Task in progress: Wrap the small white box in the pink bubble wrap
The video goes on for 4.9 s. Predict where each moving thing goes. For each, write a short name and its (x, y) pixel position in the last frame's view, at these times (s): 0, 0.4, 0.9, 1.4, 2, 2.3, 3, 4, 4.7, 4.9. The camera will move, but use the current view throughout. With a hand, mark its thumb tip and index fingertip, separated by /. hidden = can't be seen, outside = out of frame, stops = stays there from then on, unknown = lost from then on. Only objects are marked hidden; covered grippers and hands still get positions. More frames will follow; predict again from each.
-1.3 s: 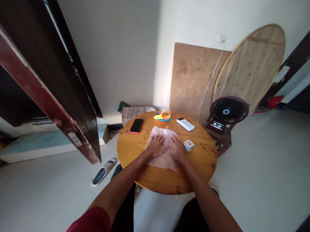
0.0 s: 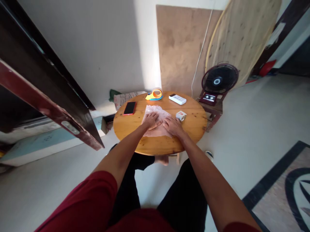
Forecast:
pink bubble wrap sheet: (159, 122) (159, 122) (158, 121) (158, 121) (155, 119) stops
small white box with orange logo: (181, 116) (181, 116) (181, 116) (181, 116) (181, 116) (174, 116) (158, 116) (157, 120) stops
left hand: (161, 122)/(158, 115) (160, 121)/(159, 115) (161, 122)/(158, 114) (161, 130)/(160, 120) (161, 131)/(160, 120) (161, 133)/(160, 120) (162, 133)/(160, 120) (151, 124)/(152, 123) stops
right hand: (164, 124)/(164, 121) (164, 123)/(164, 121) (167, 123)/(166, 119) (167, 123)/(167, 119) (165, 113)/(165, 114) (170, 114)/(169, 109) (157, 118)/(153, 110) (159, 121)/(157, 113) (159, 121)/(158, 116) (158, 121)/(158, 116)

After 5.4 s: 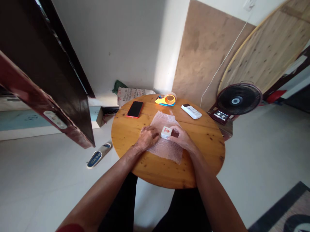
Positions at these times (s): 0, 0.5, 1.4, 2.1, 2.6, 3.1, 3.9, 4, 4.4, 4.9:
pink bubble wrap sheet: (165, 137) (165, 137) (168, 138) (170, 128) (169, 128) (169, 131) (166, 129) (165, 130) (165, 130) (171, 130)
left hand: (158, 136)/(159, 136) (158, 136)/(160, 136) (158, 151)/(158, 154) (164, 125)/(164, 126) (170, 129)/(167, 128) (167, 132)/(166, 133) (157, 127)/(154, 128) (151, 128)/(147, 130) (156, 133)/(152, 135) (166, 133)/(165, 134)
right hand: (168, 137)/(169, 131) (170, 136)/(170, 127) (169, 139)/(168, 128) (174, 129)/(175, 131) (174, 130)/(175, 131) (175, 132)/(176, 134) (168, 137)/(165, 135) (168, 137)/(164, 135) (168, 137)/(162, 132) (169, 138)/(165, 131)

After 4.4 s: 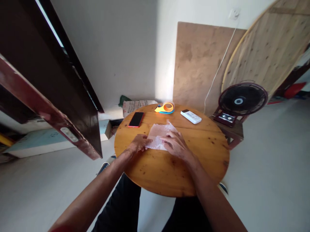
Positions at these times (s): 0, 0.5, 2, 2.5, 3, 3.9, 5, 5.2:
pink bubble wrap sheet: (162, 137) (166, 136) (171, 138) (169, 136) (164, 135) stops
left hand: (154, 140)/(150, 142) (163, 139)/(162, 140) (165, 144)/(167, 142) (165, 144)/(168, 143) (166, 144)/(168, 143) (165, 141)/(162, 143) (163, 144)/(168, 139) (163, 143)/(167, 140)
right hand: (165, 143)/(160, 139) (166, 144)/(162, 137) (179, 142)/(181, 145) (176, 140)/(177, 135) unknown

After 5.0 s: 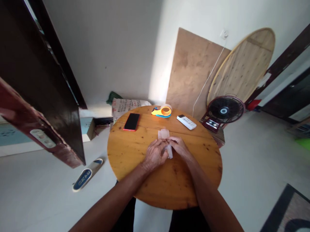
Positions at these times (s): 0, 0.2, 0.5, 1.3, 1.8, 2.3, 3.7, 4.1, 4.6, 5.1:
pink bubble wrap sheet: (165, 143) (165, 144) (165, 143) (165, 140) (165, 142) (164, 149) (165, 147) (164, 147) (164, 150) (163, 151)
left hand: (165, 152)/(170, 146) (165, 151)/(169, 148) (165, 151)/(169, 148) (164, 152)/(168, 146) (164, 150)/(165, 143) (163, 149)/(163, 139) (166, 153)/(167, 142) (167, 152)/(165, 142) (167, 153)/(165, 145) (166, 149)/(165, 146)
right hand: (168, 140)/(165, 141) (173, 136)/(172, 135) (168, 135)/(170, 138) (167, 135)/(167, 135) (168, 138)/(170, 136) (169, 149)/(168, 149) (168, 144)/(166, 142) (168, 149)/(165, 141) (168, 151)/(166, 146) (166, 151)/(164, 146)

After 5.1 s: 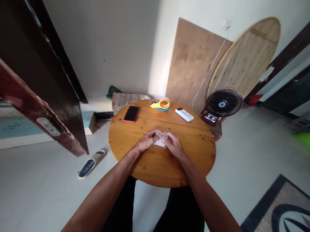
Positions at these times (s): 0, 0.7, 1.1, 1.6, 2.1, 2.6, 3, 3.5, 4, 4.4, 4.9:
left hand: (163, 137)/(162, 135) (162, 135)/(162, 134) (161, 136)/(162, 132) (159, 133)/(161, 131) (160, 132)/(159, 128) (161, 135)/(159, 129) (161, 135)/(159, 128) (160, 135)/(158, 127) (156, 135)/(157, 127) (159, 134)/(157, 127) (159, 135)/(158, 127)
right hand: (164, 139)/(162, 135) (163, 138)/(160, 134) (164, 137)/(160, 133) (162, 141)/(159, 133) (162, 141)/(160, 136) (161, 141)/(163, 132) (162, 141)/(161, 134) (162, 141)/(160, 134) (162, 140)/(163, 129) stops

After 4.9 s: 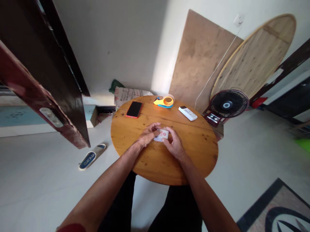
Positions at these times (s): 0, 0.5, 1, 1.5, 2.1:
right hand: (164, 139)/(166, 128) (164, 139)/(162, 132) stops

